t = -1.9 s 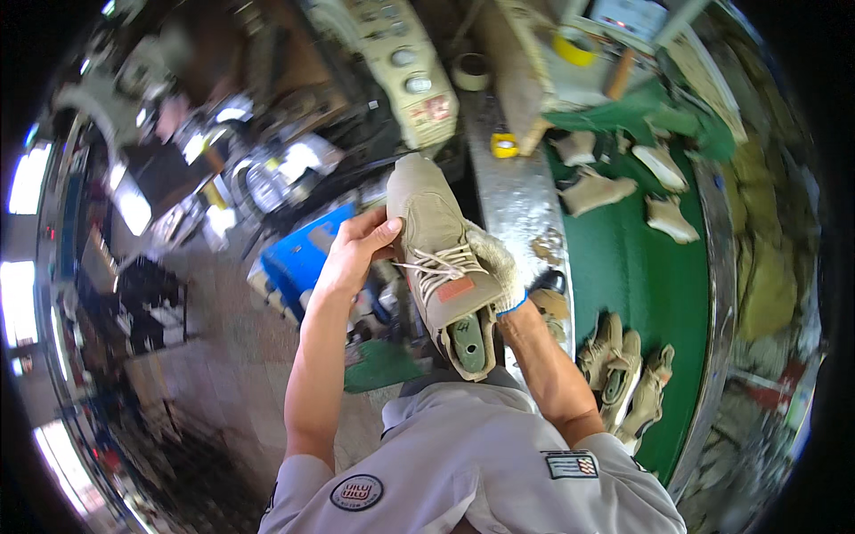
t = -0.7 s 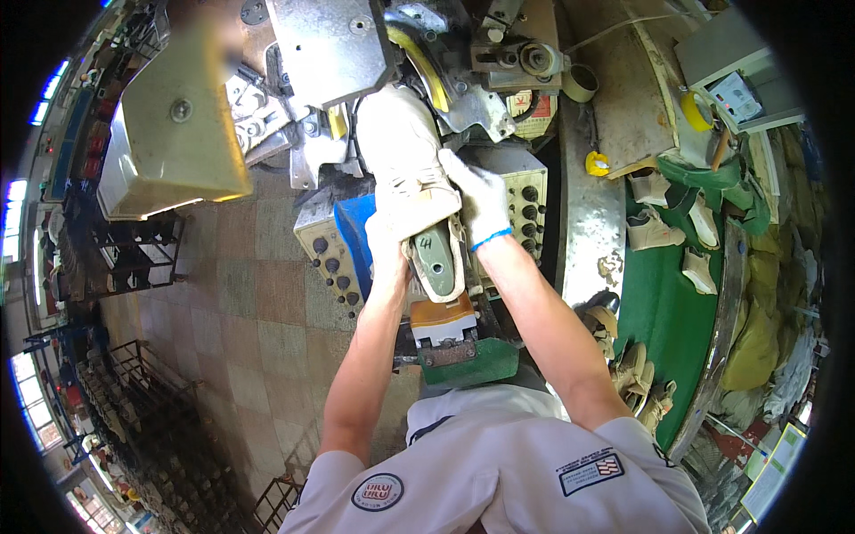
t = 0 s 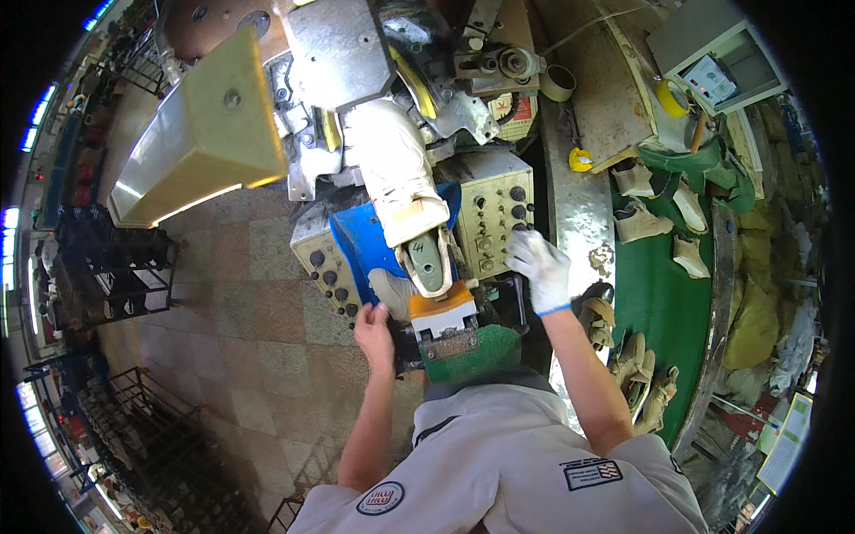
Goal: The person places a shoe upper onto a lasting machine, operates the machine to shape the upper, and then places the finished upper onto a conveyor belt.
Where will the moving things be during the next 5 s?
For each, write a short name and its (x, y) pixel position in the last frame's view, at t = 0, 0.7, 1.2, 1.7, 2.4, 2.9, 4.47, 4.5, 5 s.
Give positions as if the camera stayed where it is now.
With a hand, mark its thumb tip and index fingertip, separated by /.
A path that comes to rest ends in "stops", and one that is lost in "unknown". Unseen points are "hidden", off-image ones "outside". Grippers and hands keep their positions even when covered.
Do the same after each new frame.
beige lace-up shoe upper on last: (398, 192) (398, 192) (398, 192) (336, 229) (413, 272) (391, 294) (391, 294) (391, 294) (397, 305)
beige lace-up shoe upper on last: (391, 291) (374, 338) (520, 308) (628, 324) stops
beige lace-up shoe upper on last: (641, 223) (641, 223) (641, 223) (641, 223) (616, 257) (453, 262) (397, 205) stops
left hand: (383, 303)/(371, 304) (373, 342)/(356, 326) (548, 296)/(530, 266) (365, 244)/(327, 230) (458, 249)/(442, 235) (394, 222)/(394, 213) (383, 305)/(376, 307) (392, 310)/(383, 313) (419, 312)/(406, 303)
right hand: (530, 241)/(519, 232) (552, 274)/(534, 264) (593, 290)/(584, 238) (645, 267)/(647, 273) (634, 250)/(617, 241) (480, 230)/(466, 217) (524, 233)/(513, 221) (539, 239)/(527, 228) (539, 259)/(529, 247)

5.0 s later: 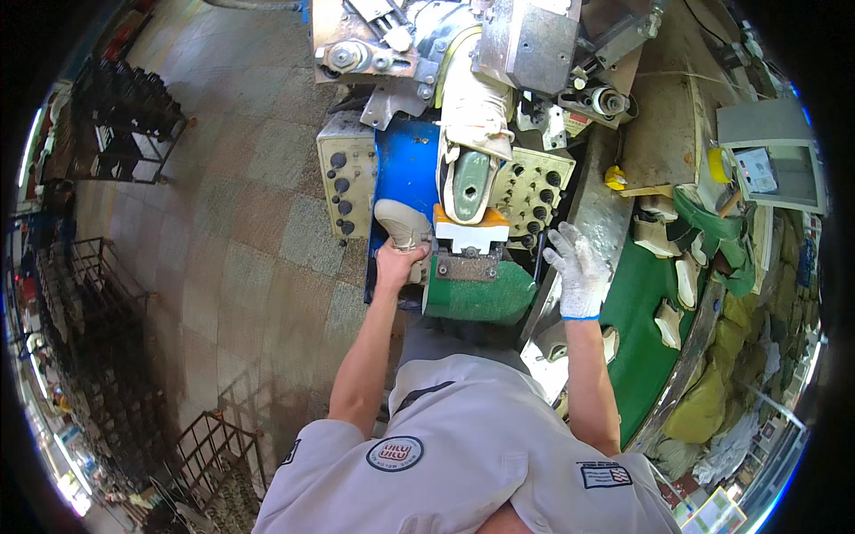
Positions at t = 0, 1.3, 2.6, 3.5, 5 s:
beige lace-up shoe upper on last: (405, 234) (610, 396) (610, 396) (610, 396) hidden
beige lace-up shoe upper on last: (473, 127) (473, 127) (473, 127) hidden (416, 219)
beige lace-up shoe upper on last: (668, 324) (668, 324) (522, 221) (453, 123) (467, 126)
left hand: (424, 250)/(413, 237) (366, 122)/(350, 108) (538, 152)/(535, 157) (427, 111)/(453, 121) (422, 243)/(409, 235)
right hand: (581, 242)/(570, 229) (629, 349)/(630, 357) (599, 211)/(581, 190) (499, 104)/(485, 101) (592, 235)/(579, 220)

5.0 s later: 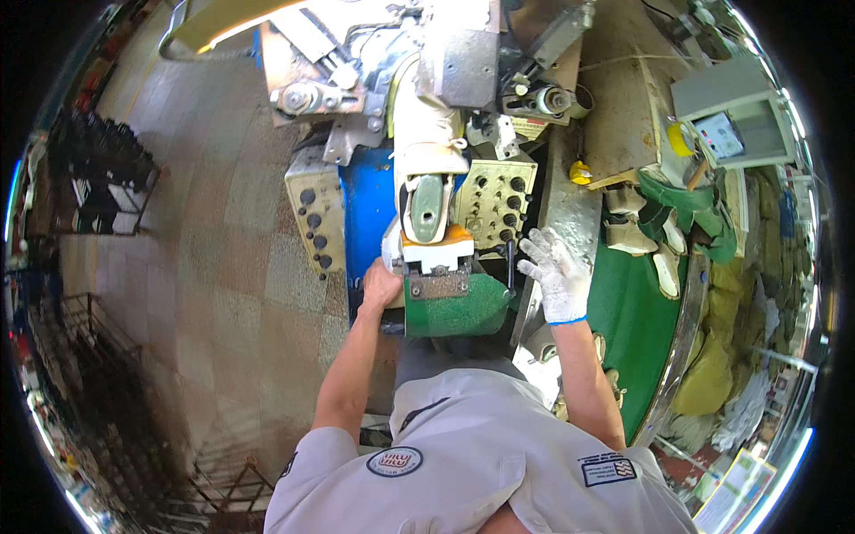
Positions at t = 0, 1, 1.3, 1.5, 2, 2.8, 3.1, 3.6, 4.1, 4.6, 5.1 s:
beige lace-up shoe upper on last: (391, 247) (602, 340) (591, 394) hidden hidden hidden hidden hidden hidden hidden hidden
beige lace-up shoe upper on last: (427, 154) (403, 150) (368, 142) (336, 164) (367, 247) (367, 247) (367, 247) (370, 247) (374, 246) (377, 246) (360, 265)
beige lace-up shoe upper on last: (629, 238) (629, 238) (629, 238) (629, 238) (628, 246) (485, 173) (452, 131) (443, 128) (437, 130) (435, 153) (435, 153)
left hand: (399, 271)/(387, 263) (411, 156)/(383, 133) (363, 146)/(340, 120) (322, 206)/(311, 191) (409, 207)/(397, 204) (422, 141)/(414, 124) (392, 113)/(376, 96) (415, 149)/(422, 147) (395, 165)/(407, 167) (392, 236)/(362, 242) (378, 266)/(354, 217)
right hand: (561, 245)/(548, 231) (626, 309)/(613, 313) (621, 326)/(621, 339) (621, 268)/(615, 281) (628, 259)/(617, 245) (503, 154)/(487, 143) (472, 113)/(462, 104) (465, 116)/(454, 120) (493, 146)/(478, 145) (571, 247)/(557, 242) (543, 236)/(527, 205)

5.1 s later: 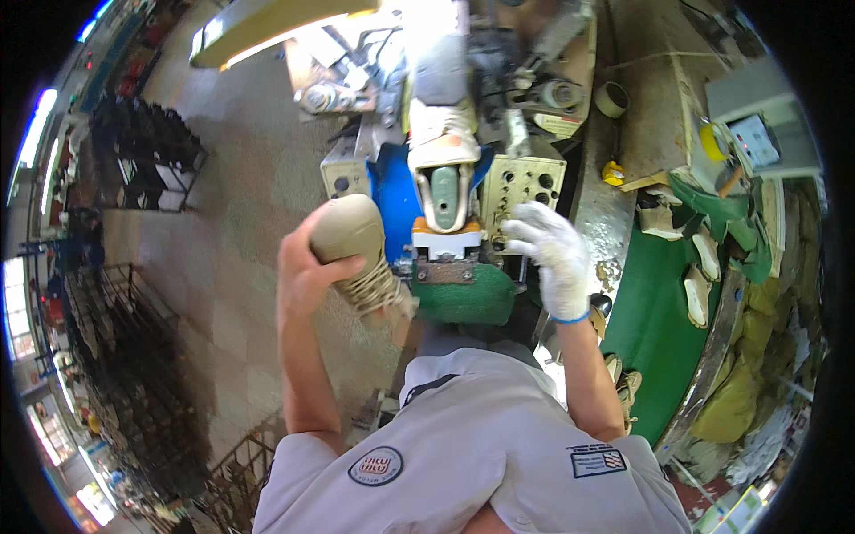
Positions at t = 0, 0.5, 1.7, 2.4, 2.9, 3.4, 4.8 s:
beige lace-up shoe upper on last: (361, 256) (618, 319) (635, 330) stops
beige lace-up shoe upper on last: (442, 154) (442, 154) (442, 154) hidden hidden hidden (379, 261)
beige lace-up shoe upper on last: (697, 295) (697, 295) (691, 288) (566, 232) (464, 143) (450, 136) (451, 142)
left hand: (374, 258)/(358, 212) (401, 152)/(365, 133) (355, 237)/(344, 228) (533, 181)/(529, 186) (410, 120)/(398, 105) (418, 135)/(445, 141) (377, 281)/(372, 265)
right hand: (540, 237)/(531, 205) (633, 304)/(620, 296) (695, 291)/(690, 292) (587, 212)/(571, 203) (492, 112)/(483, 108) (476, 110)/(468, 114) (574, 229)/(551, 216)

